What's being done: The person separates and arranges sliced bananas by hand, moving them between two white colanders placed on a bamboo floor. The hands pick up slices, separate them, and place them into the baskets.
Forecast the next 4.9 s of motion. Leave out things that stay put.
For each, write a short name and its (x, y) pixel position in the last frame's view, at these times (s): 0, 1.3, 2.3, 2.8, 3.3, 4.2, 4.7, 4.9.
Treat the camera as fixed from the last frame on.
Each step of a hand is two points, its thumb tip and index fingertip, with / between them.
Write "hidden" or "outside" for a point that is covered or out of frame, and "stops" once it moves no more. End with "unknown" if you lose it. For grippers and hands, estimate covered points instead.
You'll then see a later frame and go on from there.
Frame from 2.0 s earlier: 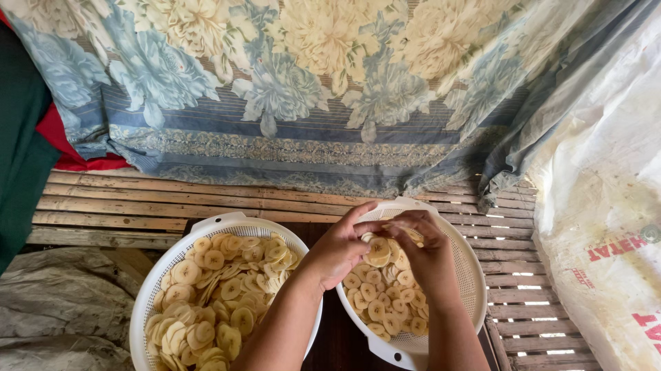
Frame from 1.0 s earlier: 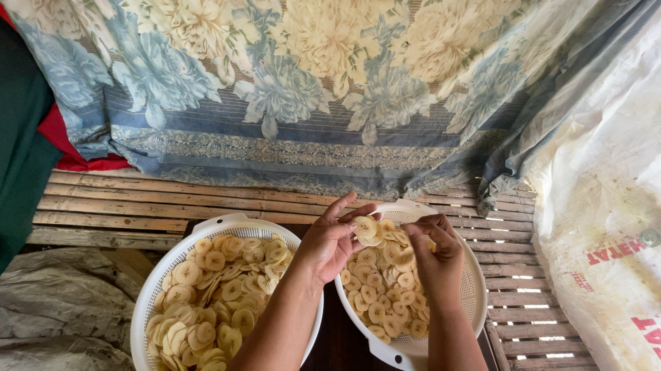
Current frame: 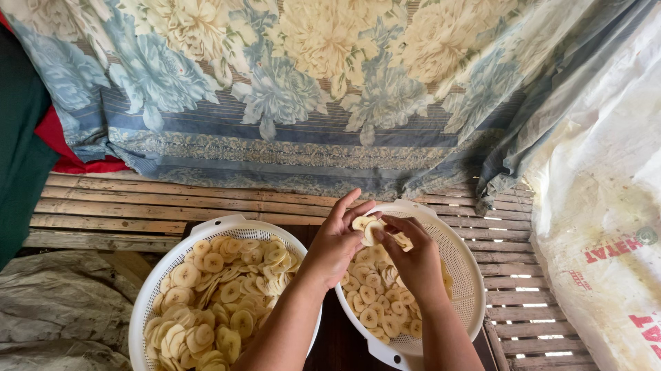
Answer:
stack of banana slices: (369, 229) (371, 236) (369, 233) (379, 236) (376, 230) (383, 235) (372, 242) (371, 242)
left hand: (361, 239)/(357, 190) (368, 243)/(359, 194) (367, 237)/(354, 192) (372, 238)/(363, 196) (371, 229)/(374, 218) (380, 237)/(384, 226) (374, 230)/(375, 220) (373, 227)/(379, 222)
right hand: (380, 236)/(384, 221) (392, 231)/(392, 226) (418, 225)/(416, 222) (395, 229)/(395, 222) (409, 226)/(414, 216) (399, 234)/(395, 225) (397, 230)/(397, 225) (397, 232)/(393, 231)

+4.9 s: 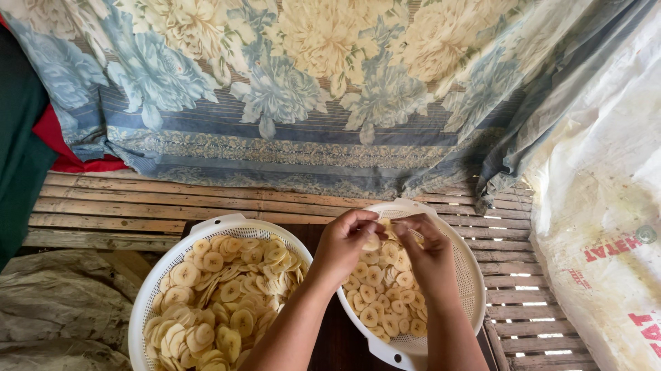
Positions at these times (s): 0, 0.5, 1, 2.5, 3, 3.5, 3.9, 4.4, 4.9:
stack of banana slices: hidden hidden hidden (363, 226) (364, 223) (361, 221) (365, 223) (370, 223) (378, 224)
left hand: (373, 226)/(379, 220) (372, 223)/(369, 187) (305, 227)/(306, 207) (356, 221)/(359, 207) (358, 222)/(360, 206) (350, 221)/(356, 205) (356, 235)/(363, 205) (362, 238)/(365, 199) (367, 233)/(365, 202)
right hand: (398, 231)/(393, 230) (385, 236)/(386, 229) (417, 217)/(404, 228) (409, 222)/(400, 219) (379, 235)/(378, 223) (373, 244)/(369, 228) (396, 226)/(387, 225) (370, 240)/(373, 220) (398, 222)/(394, 219)

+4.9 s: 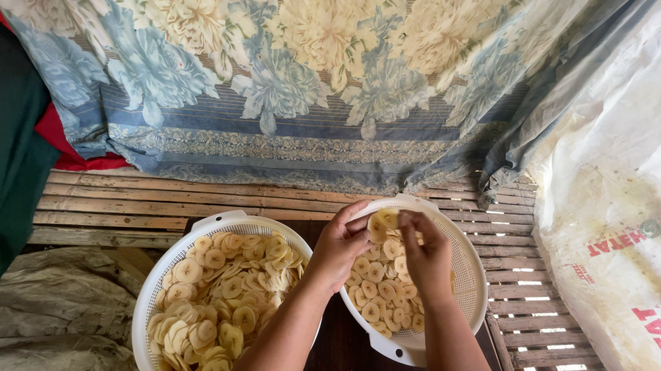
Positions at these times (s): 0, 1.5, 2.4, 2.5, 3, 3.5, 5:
left hand: (369, 233)/(367, 201) (372, 238)/(368, 203) (370, 238)/(365, 199) (377, 239)/(372, 200) (257, 248)/(253, 228) (238, 284)/(237, 258) (252, 231)/(257, 226)
right hand: (401, 221)/(397, 218) (388, 230)/(392, 227) (401, 227)/(407, 219) (386, 235)/(389, 215) (442, 208)/(418, 219) (429, 208)/(413, 216) (394, 221)/(387, 223)

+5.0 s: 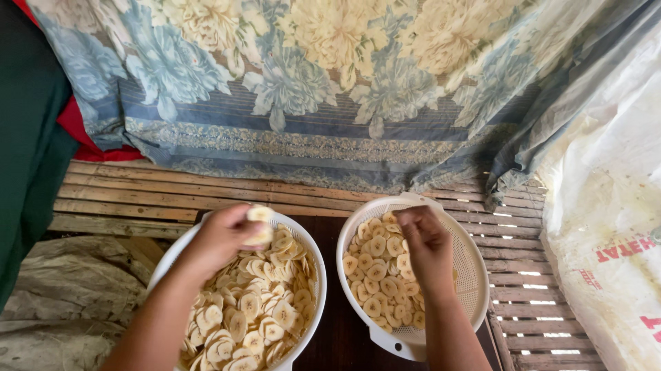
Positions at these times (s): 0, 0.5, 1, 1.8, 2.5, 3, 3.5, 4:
stack of banana slices: (259, 225) (389, 238) (384, 240) (362, 225) (376, 225) (369, 221) (366, 212) (380, 228)
left hand: (262, 225)/(267, 221) (390, 239)/(389, 242) (378, 242)/(388, 231) (367, 226)/(365, 209) (372, 235)/(368, 196) (366, 221)/(362, 197) (358, 215)/(357, 195) (369, 221)/(373, 208)
right hand: (400, 220)/(394, 222) (406, 223)/(397, 228) (392, 232)/(392, 218) (381, 232)/(378, 220) (387, 231)/(389, 218) (393, 228)/(394, 217) (399, 232)/(403, 227) (385, 233)/(384, 219)

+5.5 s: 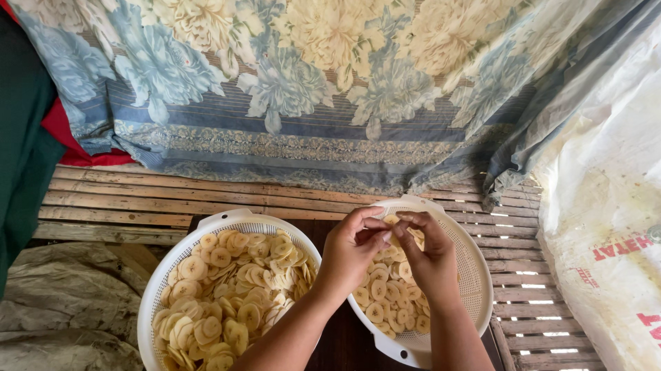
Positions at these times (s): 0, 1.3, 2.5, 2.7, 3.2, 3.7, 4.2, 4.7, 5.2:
stack of banana slices: hidden (289, 228) (357, 225) (359, 225) (369, 236) (362, 235) (377, 237) (374, 231) (372, 229)
left hand: (385, 236)/(382, 212) (289, 225)/(290, 219) (349, 212)/(363, 215) (343, 208)/(364, 216) (355, 218)/(375, 224) (353, 214)/(375, 223) (371, 239)/(383, 228) (374, 233)/(379, 221) (365, 236)/(376, 210)
right hand: (397, 232)/(398, 218) (375, 235)/(374, 224) (395, 232)/(386, 222) (393, 234)/(391, 224) (383, 237)/(378, 228) (371, 248)/(370, 229) (392, 227)/(385, 220) (391, 232)/(391, 224) (406, 223)/(404, 222)

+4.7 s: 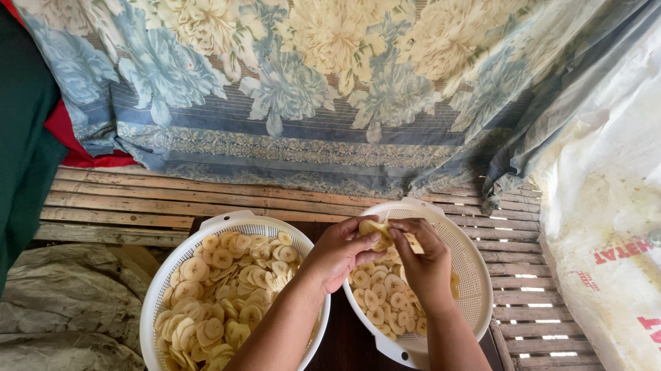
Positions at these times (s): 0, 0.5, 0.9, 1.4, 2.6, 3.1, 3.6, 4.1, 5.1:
left hand: (374, 235)/(380, 223) (365, 238)/(377, 213) (366, 238)/(374, 214) (364, 231)/(376, 210) (379, 235)/(385, 213) (374, 233)/(383, 227) (358, 222)/(368, 215) (364, 224)/(372, 217) (369, 223)/(381, 237)
right hand: (392, 235)/(391, 226) (406, 225)/(405, 224) (409, 225)/(405, 219) (379, 242)/(378, 226) (408, 227)/(404, 219) (386, 242)/(387, 228) (393, 239)/(396, 226) (394, 231)/(389, 221) (373, 244)/(375, 225)

